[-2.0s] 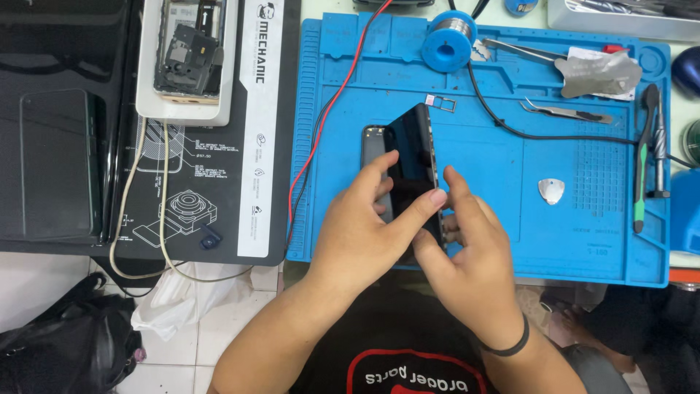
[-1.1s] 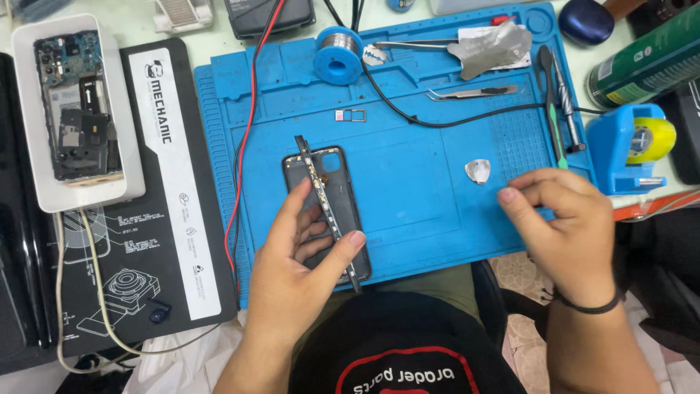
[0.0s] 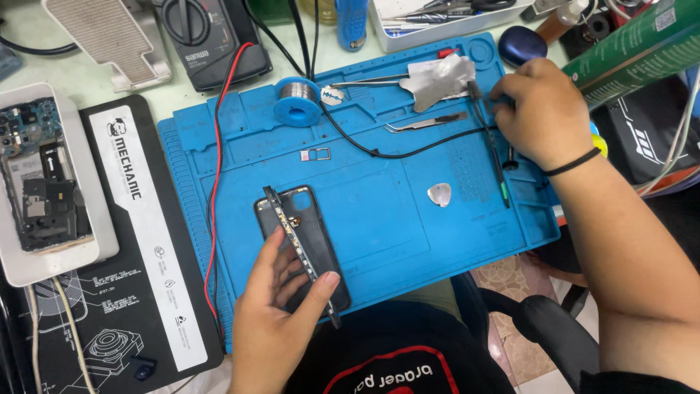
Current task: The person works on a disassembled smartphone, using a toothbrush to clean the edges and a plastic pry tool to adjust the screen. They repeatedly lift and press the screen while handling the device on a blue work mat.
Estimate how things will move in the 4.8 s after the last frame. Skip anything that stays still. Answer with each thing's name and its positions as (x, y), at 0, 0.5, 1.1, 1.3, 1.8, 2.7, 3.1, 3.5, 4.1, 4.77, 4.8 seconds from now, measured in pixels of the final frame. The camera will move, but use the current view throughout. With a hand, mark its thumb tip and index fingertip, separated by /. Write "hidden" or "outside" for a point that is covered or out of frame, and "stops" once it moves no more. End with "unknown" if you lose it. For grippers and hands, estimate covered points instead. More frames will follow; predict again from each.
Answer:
small metal scalpel blade: hidden hidden hidden hidden (485, 107) (426, 207) (408, 211) (396, 214) hidden hidden hidden
left hand: (333, 281)/(281, 228) (327, 289)/(275, 235) (325, 289)/(272, 236) (323, 288)/(272, 235) (322, 288)/(269, 235) (320, 285)/(272, 233) (318, 280)/(268, 229) (316, 281)/(267, 232) (317, 279)/(272, 229) stops
right hand: (503, 104)/(499, 102) (498, 101)/(498, 97) (493, 97)/(497, 96) (495, 102)/(499, 93) (496, 109)/(489, 99) (440, 215)/(423, 203) (395, 223)/(392, 217) (405, 226)/(401, 213) (456, 25)/(453, 18) outside outside

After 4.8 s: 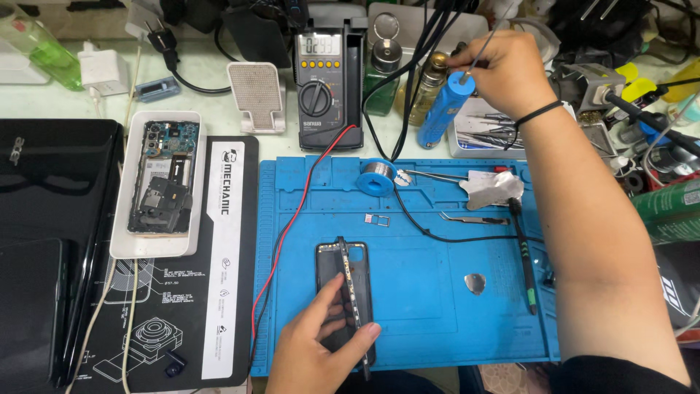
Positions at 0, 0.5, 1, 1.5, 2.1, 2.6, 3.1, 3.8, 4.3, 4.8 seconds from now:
black smartphone body with screen: (353, 306) (353, 306) (348, 306) (345, 303) (343, 296) stops
right hand: (449, 69)/(443, 53) (447, 72)/(439, 55) (503, 85)/(502, 81) (380, 291)/(375, 279) stops

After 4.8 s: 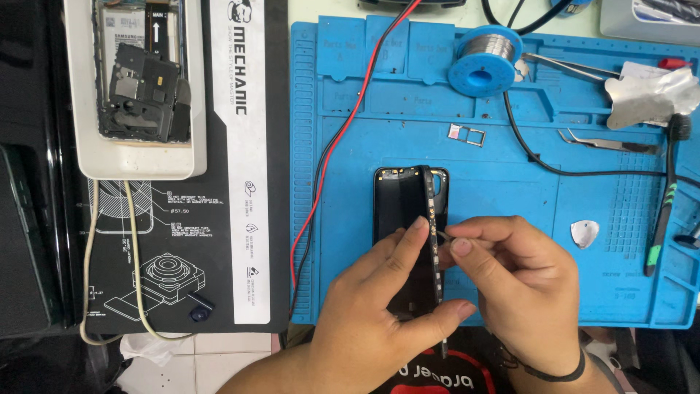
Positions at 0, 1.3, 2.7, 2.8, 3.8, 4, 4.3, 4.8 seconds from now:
small metal scalpel blade: (446, 238) (441, 233) stops
left hand: (469, 316)/(425, 216) (463, 312)/(423, 212) (459, 307)/(416, 213) (459, 307)/(416, 213) (459, 306)/(421, 212) (459, 308)/(420, 215) (457, 305)/(422, 211) (452, 302)/(422, 209)
right hand: (462, 248)/(458, 230) (457, 243)/(455, 227) (457, 243)/(449, 226) (456, 248)/(448, 229) (450, 236)/(451, 217) (451, 237)/(450, 218) (450, 237)/(453, 223) (446, 241)/(450, 225)

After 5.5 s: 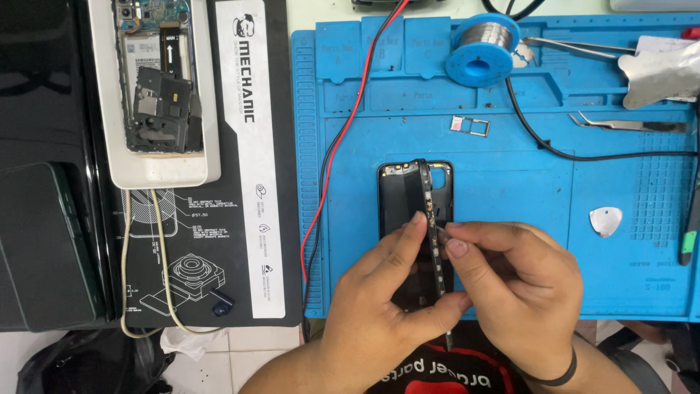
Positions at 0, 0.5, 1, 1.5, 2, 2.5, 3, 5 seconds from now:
small metal scalpel blade: (442, 233) (444, 234) (448, 235) (446, 234) (445, 235) (445, 236) (443, 238) (524, 246)
left hand: (463, 303)/(422, 213) (466, 305)/(425, 211) (466, 304)/(429, 213) (467, 306)/(429, 213) (468, 307)/(430, 214) (470, 307)/(426, 216) (468, 309)/(427, 232) (455, 299)/(417, 231)

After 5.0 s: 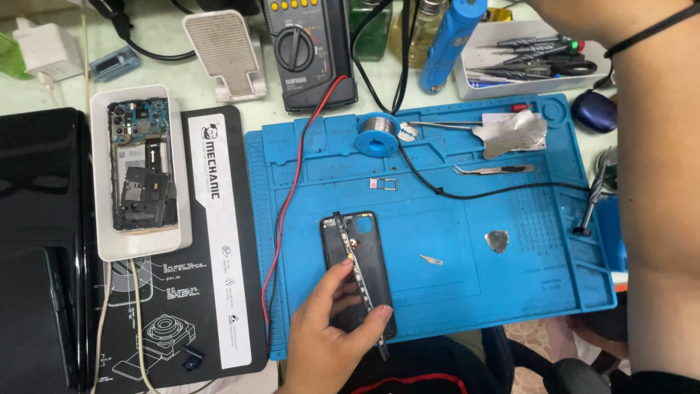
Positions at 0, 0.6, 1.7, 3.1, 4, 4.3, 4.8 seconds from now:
black and green toothbrush: hidden hidden (413, 248) (503, 249) (483, 256) stops
small metal scalpel blade: (432, 259) (432, 259) (432, 259) (432, 259) (396, 249) (380, 245) (366, 252)
left hand: (386, 310)/(352, 260) (393, 310)/(356, 258) (392, 313)/(355, 261) (391, 314)/(348, 258) (393, 313)/(347, 244) stops

